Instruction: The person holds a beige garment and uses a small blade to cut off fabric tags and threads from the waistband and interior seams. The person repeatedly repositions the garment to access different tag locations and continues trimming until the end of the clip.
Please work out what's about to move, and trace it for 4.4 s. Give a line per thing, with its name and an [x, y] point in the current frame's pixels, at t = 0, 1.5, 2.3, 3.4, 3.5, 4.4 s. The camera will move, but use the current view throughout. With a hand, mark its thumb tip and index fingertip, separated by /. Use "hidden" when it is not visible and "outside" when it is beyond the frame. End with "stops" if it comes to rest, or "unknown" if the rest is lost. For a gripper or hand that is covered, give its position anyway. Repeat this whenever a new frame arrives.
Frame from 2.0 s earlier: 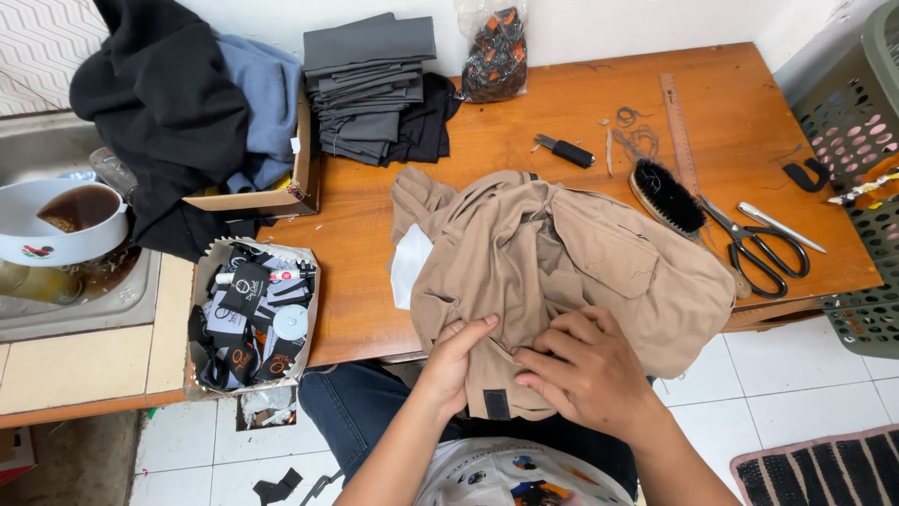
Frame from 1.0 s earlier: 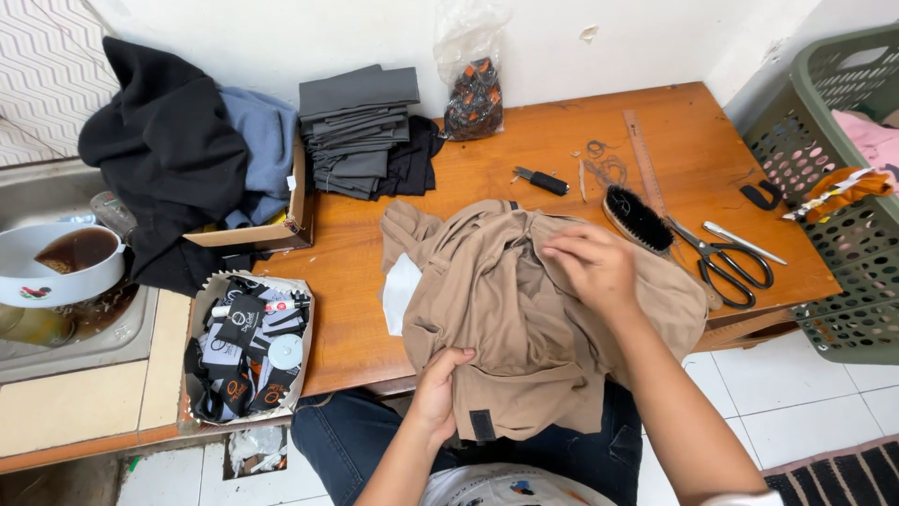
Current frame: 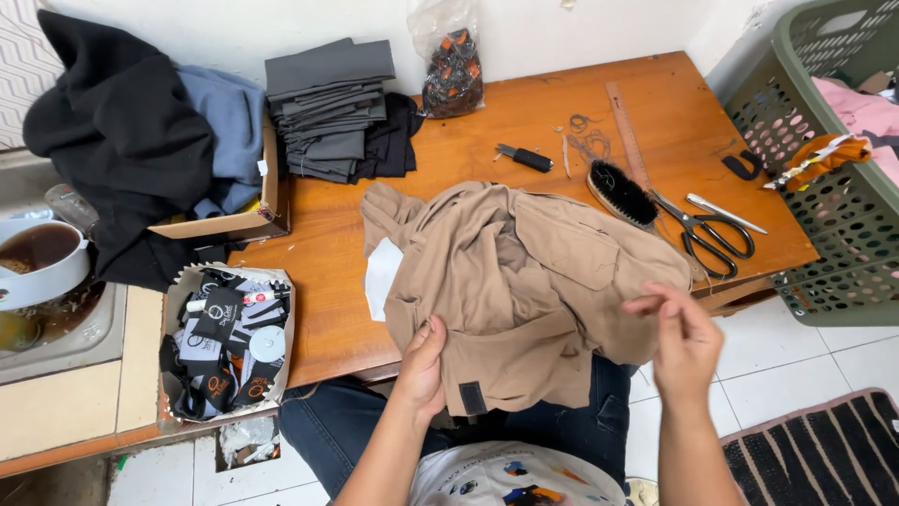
beige cargo pants: [523, 288] [519, 266] [518, 268] [492, 258] stops
left hand: [435, 315]/[465, 311] [383, 333]/[376, 328] [415, 386]/[437, 389] [463, 394]/[453, 366] [454, 391]/[445, 365] [453, 364]/[463, 374]
right hand: [660, 303]/[644, 289] [514, 332]/[500, 285] [526, 318]/[508, 282] [467, 400]/[454, 370] [463, 395]/[447, 375] [485, 382]/[481, 375]

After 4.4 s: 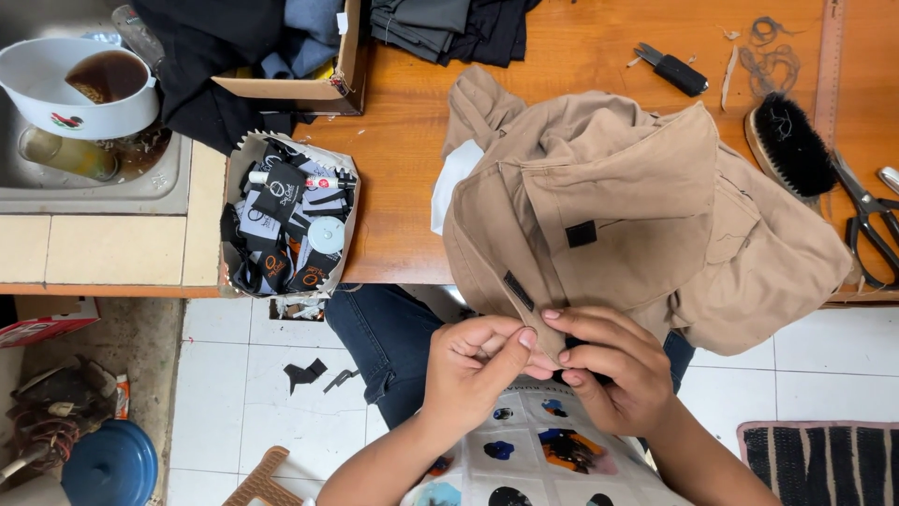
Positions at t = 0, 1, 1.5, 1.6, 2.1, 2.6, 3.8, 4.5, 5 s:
beige cargo pants: [618, 218] [624, 232] [624, 238] [623, 237] [623, 239] [622, 222] [636, 228] [641, 226] [647, 233]
left hand: [533, 336]/[542, 348] [521, 342]/[527, 362] [511, 348]/[516, 364] [510, 346]/[512, 365] [487, 330]/[496, 346] [475, 398]/[559, 402] [610, 282]/[531, 159] [604, 280]/[604, 255] [606, 246]/[593, 254]
right hand: [570, 371]/[564, 357] [530, 367]/[526, 326] [514, 384]/[518, 332] [516, 385]/[516, 332] [517, 391]/[512, 346] [583, 328]/[585, 307] [642, 276]/[639, 255] [633, 283]/[627, 260] [627, 282]/[622, 260]

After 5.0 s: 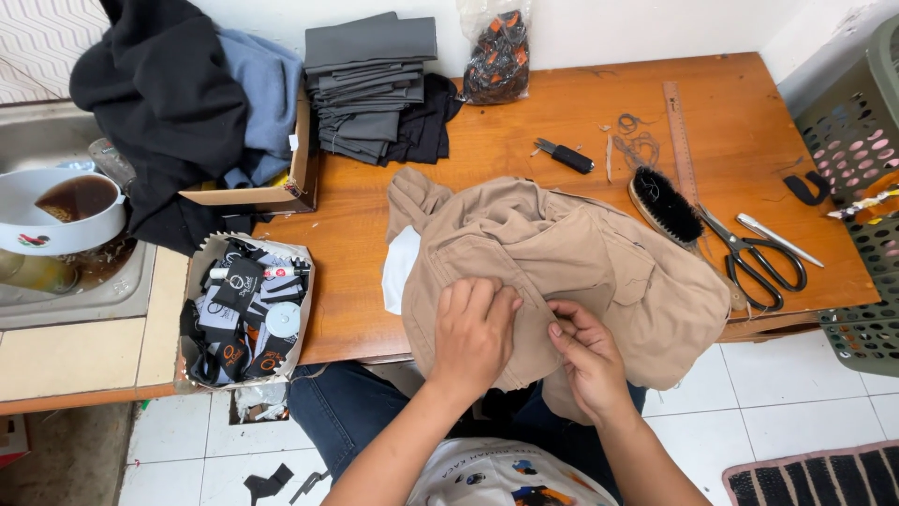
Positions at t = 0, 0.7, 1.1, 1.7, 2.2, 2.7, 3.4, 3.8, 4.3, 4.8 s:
beige cargo pants: [555, 281] [554, 280] [557, 282] [576, 295] [560, 311] [534, 322] [544, 318] [543, 315] [540, 315] [535, 314]
small black thread snips: [566, 156] [566, 156] [566, 156] [566, 156] [566, 156] [569, 156] [628, 348] [575, 357] [571, 355] [581, 349]
left hand: [517, 293]/[510, 301] [494, 288]/[488, 293] [499, 295]/[457, 226] [514, 364]/[509, 343] [525, 335]/[469, 350] [501, 333]/[514, 331] [527, 341]/[532, 334] [534, 350]/[538, 346] [531, 346]/[536, 339] [526, 347]/[533, 337]
right hand: [553, 326]/[546, 307] [551, 329]/[543, 309] [545, 347]/[537, 331] [572, 362]/[545, 354] [632, 160]/[629, 140] [587, 160]/[587, 156] [646, 370]/[607, 317] [573, 363]/[566, 328] [568, 358]/[559, 329] [573, 352]/[563, 325]

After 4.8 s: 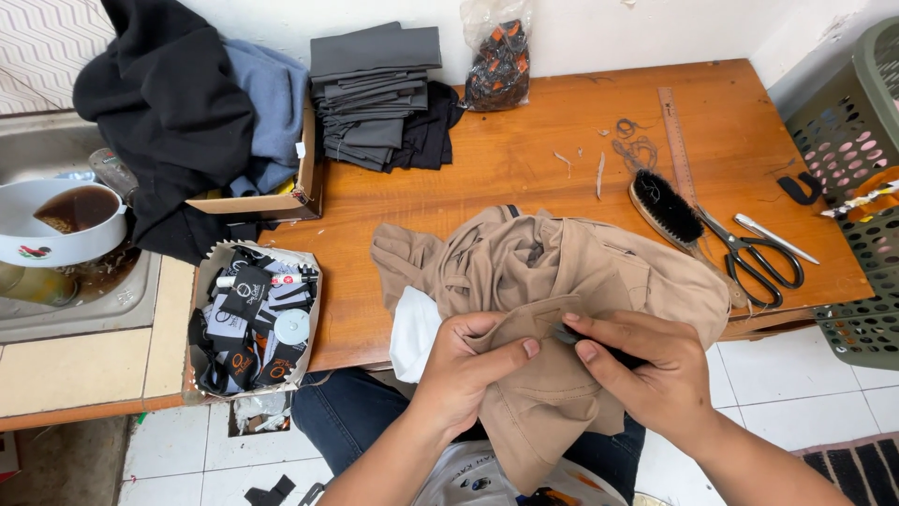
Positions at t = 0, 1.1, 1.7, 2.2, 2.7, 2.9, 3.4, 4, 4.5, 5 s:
small black thread snips: [590, 343] [597, 396] [619, 349] [597, 372] [576, 358] [577, 357] [575, 355] [613, 353] [583, 337] [629, 302]
left hand: [538, 342]/[544, 333] [510, 315]/[499, 346] [532, 345]/[535, 336] [539, 349]/[543, 343] [543, 351]/[553, 338] [546, 351]/[553, 337] [548, 350]/[557, 336] [527, 328]/[525, 332] [518, 303]/[497, 271] [406, 383]/[401, 387]
right hand: [582, 346]/[572, 319] [554, 420]/[537, 345] [616, 362]/[586, 326] [577, 379]/[580, 343] [564, 360]/[568, 343] [566, 357]/[569, 338] [566, 354]/[571, 341] [554, 395]/[602, 346] [530, 329]/[571, 343] [585, 285]/[619, 308]

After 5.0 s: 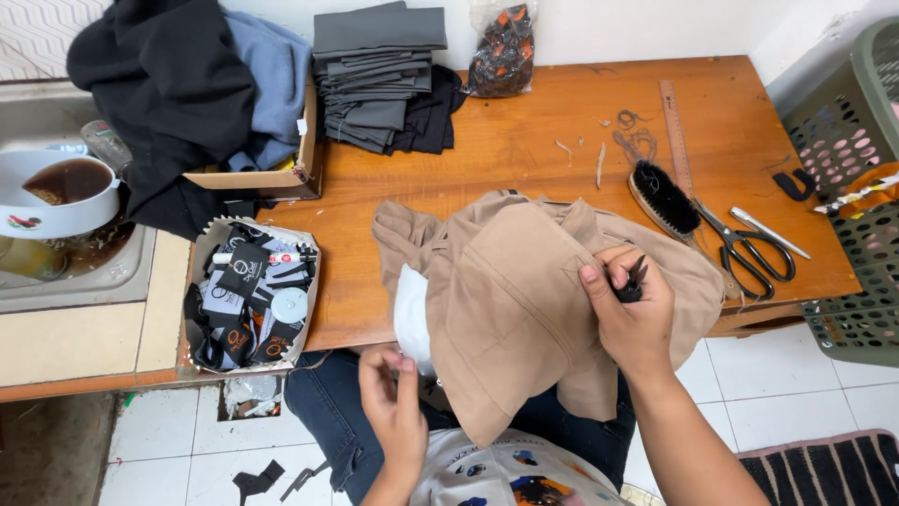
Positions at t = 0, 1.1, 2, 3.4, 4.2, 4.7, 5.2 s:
beige cargo pants: [541, 302] [539, 345] [556, 407] outside outside outside outside
small black thread snips: [629, 284] [530, 470] [627, 496] hidden hidden outside outside
left hand: [405, 360]/[400, 364] [436, 388]/[451, 353] [451, 439]/[457, 403] outside [525, 483]/[578, 474] outside outside
right hand: [586, 267]/[619, 290] [489, 461]/[507, 439] [610, 462]/[608, 447] outside outside outside outside

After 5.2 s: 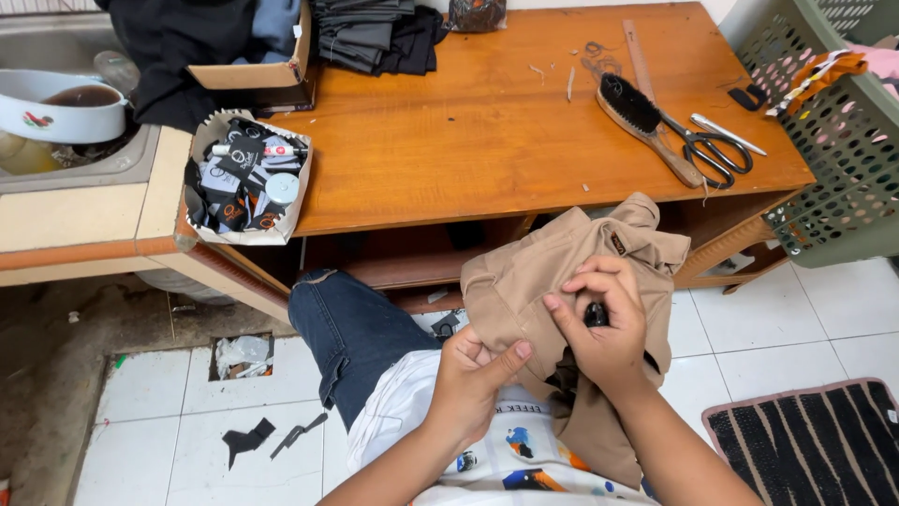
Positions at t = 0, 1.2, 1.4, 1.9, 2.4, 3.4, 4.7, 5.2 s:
beige cargo pants: [576, 302] [603, 294] [601, 294] [596, 293] [597, 294] [593, 296] [571, 291] [564, 293]
small black thread snips: [596, 315] [603, 375] [600, 374] [592, 358] [587, 364] [615, 342] [557, 362] [536, 394]
left hand: [528, 345]/[519, 337] [549, 363]/[547, 361] [546, 364]/[537, 370] [544, 361]/[542, 355] [543, 362]/[542, 352] [532, 354]/[534, 346] [450, 284]/[466, 267] [506, 322]/[499, 301]
right hand: [558, 294]/[569, 287] [569, 362]/[572, 341] [566, 362]/[568, 342] [564, 355]/[568, 330] [558, 358]/[558, 337] [602, 341]/[588, 320] [540, 354]/[542, 349] [527, 363]/[524, 366]

